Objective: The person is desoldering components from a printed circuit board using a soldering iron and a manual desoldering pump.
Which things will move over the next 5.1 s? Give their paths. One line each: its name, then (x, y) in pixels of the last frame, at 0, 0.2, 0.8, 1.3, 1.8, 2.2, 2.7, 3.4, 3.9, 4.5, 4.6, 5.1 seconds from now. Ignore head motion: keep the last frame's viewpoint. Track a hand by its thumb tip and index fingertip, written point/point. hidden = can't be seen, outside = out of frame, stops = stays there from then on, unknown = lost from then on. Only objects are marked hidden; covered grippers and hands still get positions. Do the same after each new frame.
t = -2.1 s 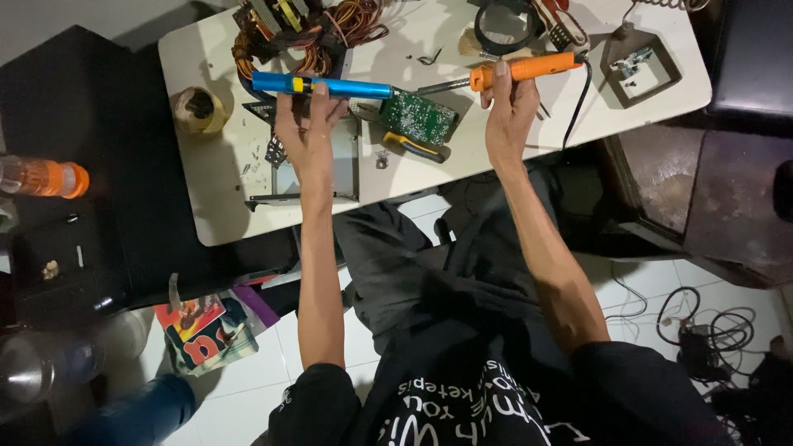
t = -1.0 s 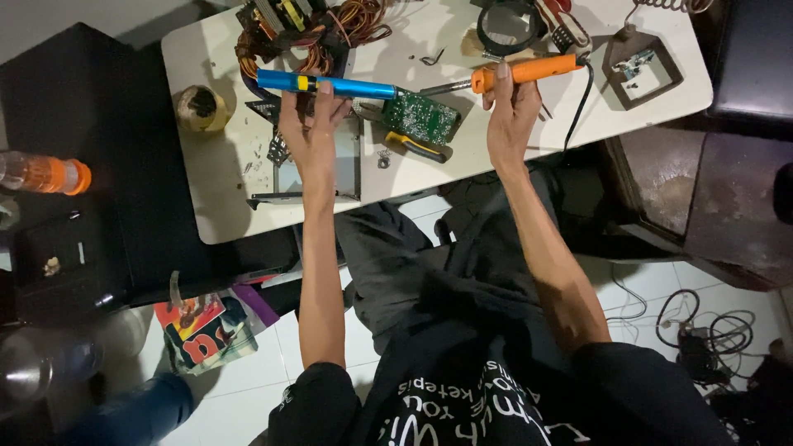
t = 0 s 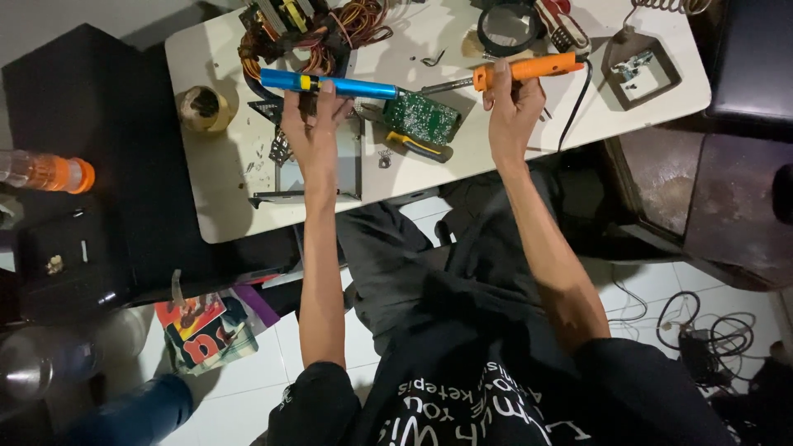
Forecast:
blue desoldering pump: (330, 85) (330, 84) (329, 84) (329, 85) (330, 85) (330, 85) (330, 85) (332, 85) (333, 85) (336, 85) (336, 85) (339, 124)
left hand: (327, 88)/(322, 71) (328, 85)/(322, 69) (329, 85)/(320, 68) (327, 86)/(321, 72) (327, 86)/(323, 68) (329, 87)/(322, 69) (329, 87)/(323, 69) (331, 88)/(324, 71) (331, 86)/(324, 69) (336, 86)/(327, 77) (336, 87)/(324, 79) (344, 133)/(331, 125)
right hand: (501, 66)/(498, 84) (499, 60)/(496, 76) (501, 57)/(492, 71) (501, 59)/(492, 73) (502, 59)/(494, 72) (503, 59)/(495, 76) (502, 58)/(493, 73) (503, 61)/(495, 77) (505, 60)/(497, 74) stops

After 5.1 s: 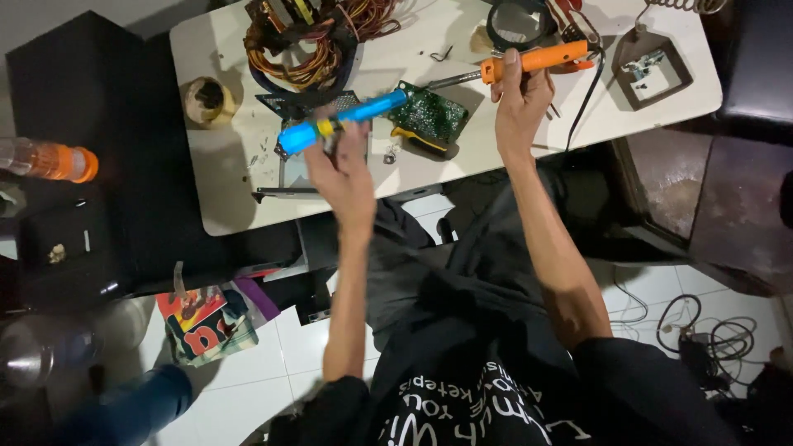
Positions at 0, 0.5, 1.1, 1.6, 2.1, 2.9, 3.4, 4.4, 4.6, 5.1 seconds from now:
orange soldering iron: (511, 66) (512, 63) (512, 63) (512, 62) (511, 62) (512, 64) (524, 55) (464, 77) (460, 79) (459, 83)
blue desoldering pump: (346, 120) (378, 143) (348, 135) (346, 120) (349, 117) (350, 139) (399, 209) (387, 193) (367, 172) (356, 150)
left hand: (351, 129)/(338, 121) (392, 154)/(376, 135) (356, 145)/(334, 128) (349, 129)/(330, 112) (350, 128)/(333, 109) (355, 149)/(336, 132) (402, 214)/(406, 195) (352, 186)/(383, 154) (347, 162)/(363, 140) (326, 134)/(343, 130)
right hand: (513, 57)/(503, 68) (511, 55)/(503, 64) (512, 55)/(504, 68) (513, 54)/(503, 68) (512, 53)/(503, 70) (515, 56)/(507, 64) (535, 51)/(513, 46) (436, 114)/(447, 83) (437, 118)/(447, 85) (429, 116)/(444, 84)

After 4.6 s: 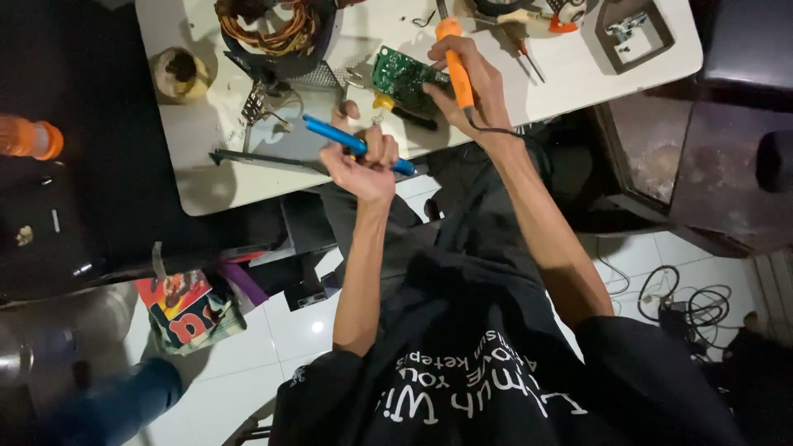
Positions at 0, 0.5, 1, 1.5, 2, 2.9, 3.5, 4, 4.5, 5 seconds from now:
orange soldering iron: (452, 48) (451, 52) (501, 34) (512, 40) (509, 33) (457, 63) (506, 34) (505, 37) (503, 36) (503, 20)
blue desoldering pump: (359, 146) (347, 124) (327, 74) (326, 87) stops
left hand: (338, 137)/(354, 113) (316, 108)/(333, 104) (309, 71)/(312, 42) (318, 95)/(299, 75) (324, 101)/(302, 84) (319, 89)/(299, 79) (325, 98)/(300, 82) stops
right hand: (428, 91)/(439, 54) (421, 88)/(436, 53) (492, 45)/(504, 10) (517, 35)/(504, 35) (510, 24)/(499, 31) (442, 72)/(443, 59) (510, 31)/(498, 29) (506, 31)/(503, 50) (503, 27)/(502, 47) (498, 9)/(497, 23)

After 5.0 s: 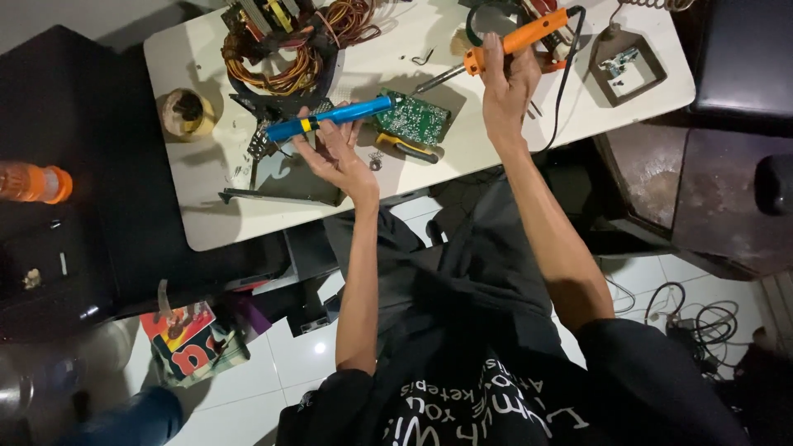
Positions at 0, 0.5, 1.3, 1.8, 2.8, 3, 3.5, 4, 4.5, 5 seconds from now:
orange soldering iron: (494, 51) (488, 42) (477, 38) (479, 37) (479, 39) (479, 40) (481, 40) (482, 40) (499, 48) (469, 79)
blue desoldering pump: (330, 118) (331, 120) (332, 119) (336, 120) (339, 123) (339, 123) (339, 124) (340, 122) (340, 136) (302, 162)
left hand: (325, 127)/(302, 109) (327, 128)/(304, 111) (333, 126)/(308, 109) (336, 127)/(311, 110) (344, 129)/(318, 112) (344, 130)/(319, 113) (345, 132)/(322, 114) (345, 130)/(324, 113) (337, 143)/(308, 126) (284, 167)/(275, 136)
right hand: (489, 42)/(488, 53) (479, 33)/(479, 38) (463, 27)/(470, 35) (465, 28)/(472, 35) (464, 28)/(468, 37) (465, 30)/(470, 39) (467, 32)/(472, 46) (469, 31)/(471, 45) (496, 42)/(494, 49) (442, 103)/(450, 92)

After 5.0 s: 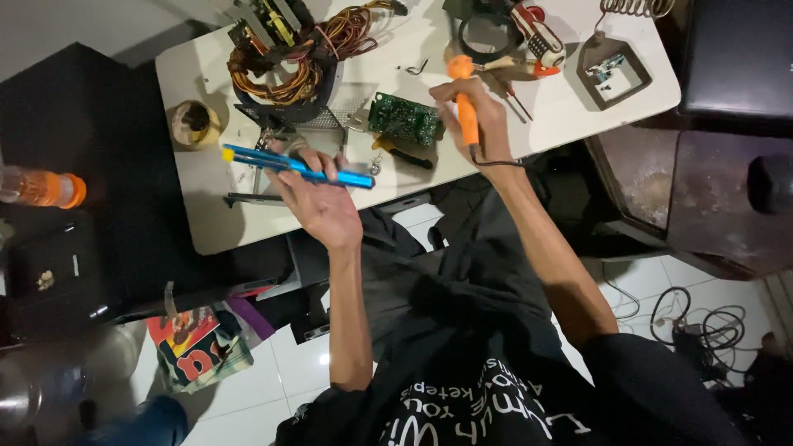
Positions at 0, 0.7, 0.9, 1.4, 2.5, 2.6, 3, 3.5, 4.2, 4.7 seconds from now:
orange soldering iron: (463, 84) (439, 95) (439, 94) (451, 92) (438, 139) (427, 151) (466, 112) (491, 71) (478, 58) (476, 59)
blue desoldering pump: (302, 167) (352, 203) (368, 205) (384, 203) (327, 136) (329, 138) (310, 140) (319, 134) (319, 129) (322, 128)
left hand: (286, 172)/(276, 143) (280, 204)/(347, 222) (303, 197)/(360, 221) (364, 195)/(382, 180) (299, 130)/(301, 108) (303, 134)/(300, 110) (285, 133)/(283, 121) (309, 137)/(293, 117) (317, 134)/(291, 122) (318, 134)/(295, 122)
right hand: (438, 108)/(445, 97) (410, 136)/(423, 108) (411, 133)/(423, 106) (425, 118)/(435, 99) (409, 171)/(425, 156) (402, 168)/(415, 167) (463, 139)/(470, 111) (491, 71)/(479, 63) (480, 54)/(474, 64) (475, 50)/(468, 65)

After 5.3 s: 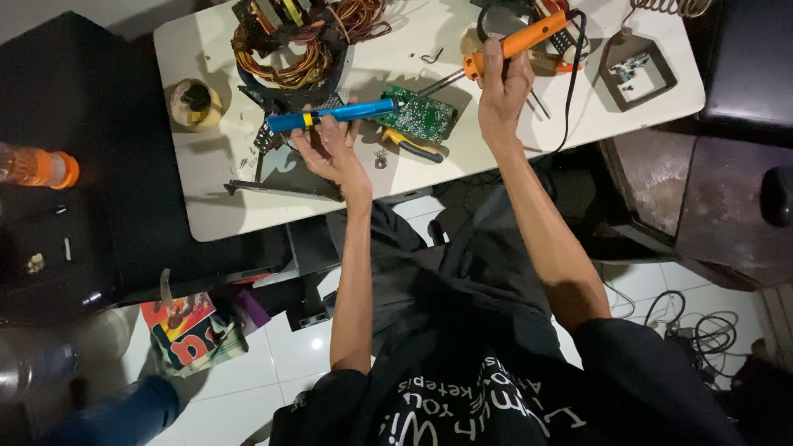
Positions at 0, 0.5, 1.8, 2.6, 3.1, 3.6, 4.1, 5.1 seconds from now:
orange soldering iron: (493, 55) (493, 56) (491, 59) (491, 59) (491, 59) (491, 59) (508, 59) (416, 91)
blue desoldering pump: (332, 115) (333, 116) (337, 120) (346, 126) (346, 128) (349, 125) (346, 182) (382, 211)
left hand: (329, 121)/(307, 112) (329, 121)/(306, 107) (339, 125)/(310, 113) (356, 131)/(326, 116) (355, 131)/(329, 118) (353, 129)/(331, 116) (348, 185)/(328, 167) (323, 207)/(379, 227)
right hand: (492, 47)/(490, 59) (490, 48)/(487, 55) (488, 52)/(488, 61) (486, 54)/(489, 67) (488, 52)/(489, 68) (488, 56)/(488, 67) (505, 67)/(518, 34) (413, 108)/(408, 102)

